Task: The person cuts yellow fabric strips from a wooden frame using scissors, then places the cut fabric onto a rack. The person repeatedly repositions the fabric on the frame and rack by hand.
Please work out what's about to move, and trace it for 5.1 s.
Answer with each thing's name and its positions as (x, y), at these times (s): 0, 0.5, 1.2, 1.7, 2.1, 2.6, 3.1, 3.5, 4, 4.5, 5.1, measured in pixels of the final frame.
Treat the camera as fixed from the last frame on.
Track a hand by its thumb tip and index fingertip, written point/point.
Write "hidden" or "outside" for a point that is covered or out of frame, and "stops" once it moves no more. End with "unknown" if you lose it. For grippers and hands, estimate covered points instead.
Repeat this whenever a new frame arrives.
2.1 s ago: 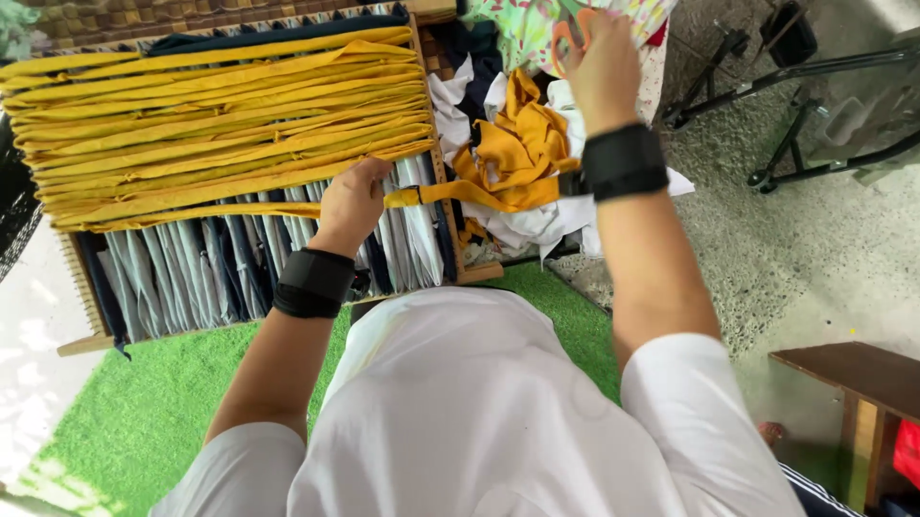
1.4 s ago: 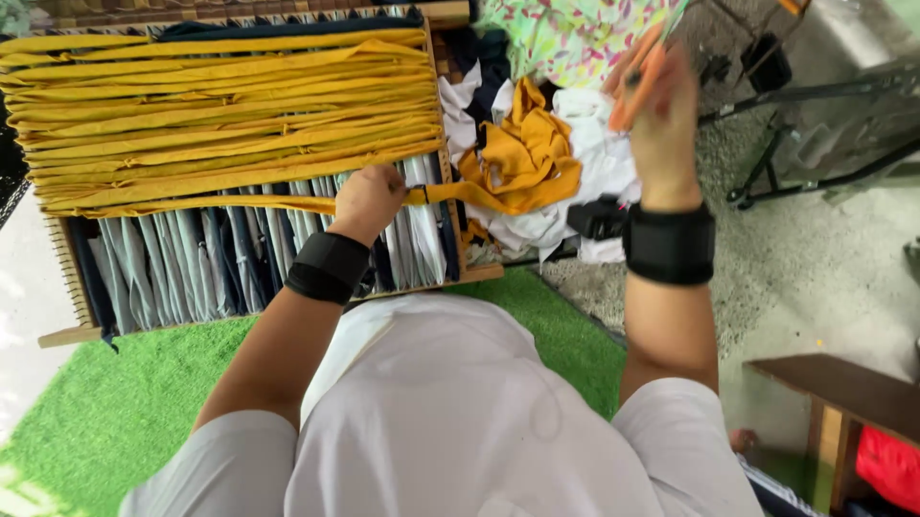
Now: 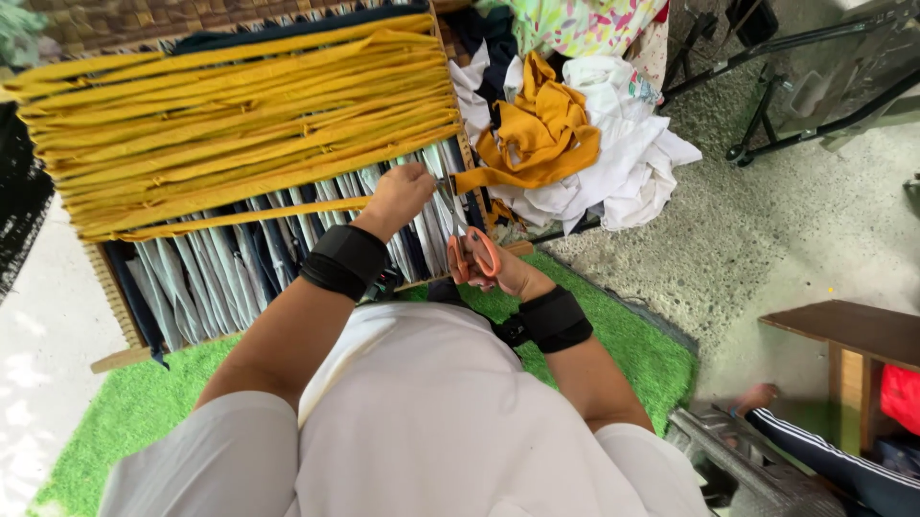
orange-handled scissors: (463, 233) (463, 230) (567, 200) (650, 100) (639, 60) (657, 75) (657, 75) (657, 75) (674, 97) (666, 207) (641, 215)
long yellow fabric strip: (440, 185) (444, 187) (477, 170) (481, 163) (474, 176) (507, 207) (496, 200) (488, 201) (482, 202) (529, 200) (539, 206)
left hand: (428, 178)/(425, 193) (426, 179)/(426, 195) (464, 167)/(458, 164) (525, 80)/(509, 82) (459, 183)/(453, 170) (491, 209)/(495, 194) (476, 194)/(478, 186) (475, 198)/(475, 188) (475, 208)/(467, 198) (517, 209)/(506, 191) (552, 216)/(504, 188)
right hand: (470, 235)/(462, 263) (471, 235)/(453, 250) (556, 227)/(551, 229) (638, 137)/(650, 141) (626, 94)/(653, 83) (513, 221)/(503, 197) (528, 215)/(536, 209) (614, 164)/(617, 152) (652, 118)/(665, 109) (629, 208)/(609, 208) (620, 233)/(604, 230)

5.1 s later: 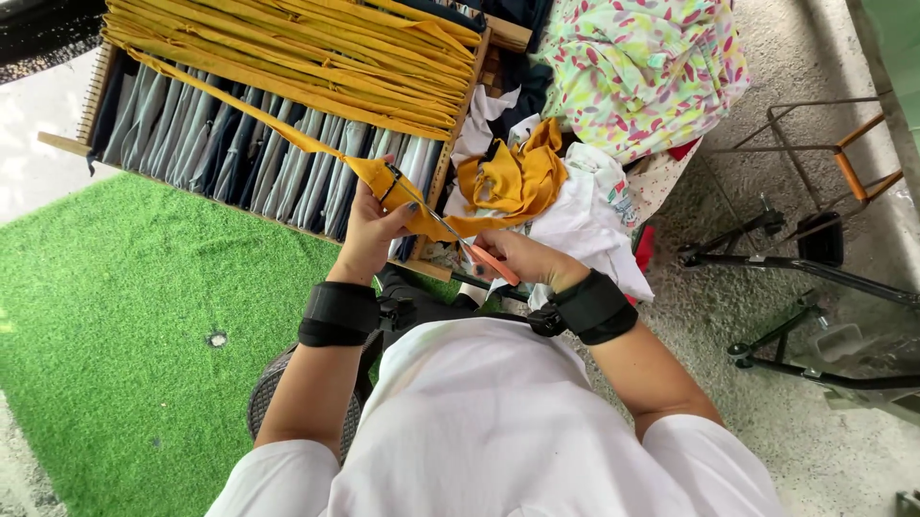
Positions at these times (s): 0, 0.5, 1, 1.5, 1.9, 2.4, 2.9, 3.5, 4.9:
orange-handled scissors: (466, 246) (469, 244) (465, 241) (465, 237) (463, 233) (462, 234) (451, 231) (542, 125) (547, 251)
long yellow fabric strip: (390, 182) (391, 182) (398, 182) (403, 185) (408, 185) (411, 192) (411, 194) (409, 176) (445, 171)
left hand: (410, 206)/(388, 158) (414, 215)/(391, 155) (422, 213)/(399, 156) (411, 196)/(417, 187) (417, 201)/(423, 191) (400, 186)/(404, 181) (401, 189)/(408, 185) (409, 192)/(417, 179) (507, 236)/(514, 190)
right hand: (475, 268)/(469, 259) (478, 265)/(478, 264) (475, 266)/(467, 259) (471, 260)/(467, 258) (471, 254)/(464, 253) (471, 264)/(462, 256) (458, 255)/(455, 256) (542, 169)/(547, 168) (560, 291)/(560, 275)

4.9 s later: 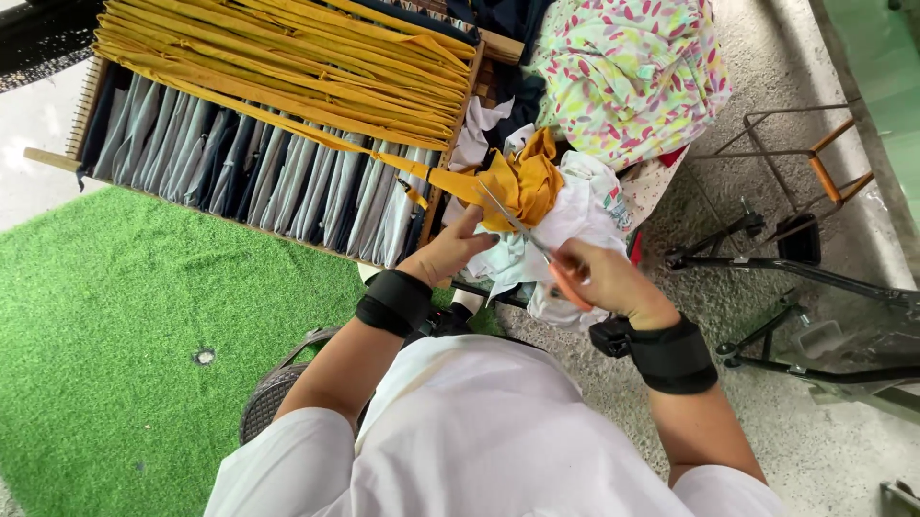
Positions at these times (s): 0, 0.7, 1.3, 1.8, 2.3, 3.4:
orange-handled scissors: (540, 248) (522, 183) (533, 178) (504, 220) (514, 236) (491, 193)
left hand: (495, 241)/(501, 196) (507, 240)/(512, 216) (480, 232)/(488, 205) (439, 191)/(438, 187) (454, 210)/(461, 183) (456, 200)/(468, 191)
right hand: (551, 290)/(549, 276) (527, 223)/(544, 213) (518, 213)/(524, 202) (501, 242)/(502, 232) (517, 266)/(540, 250) (497, 221)/(507, 216)

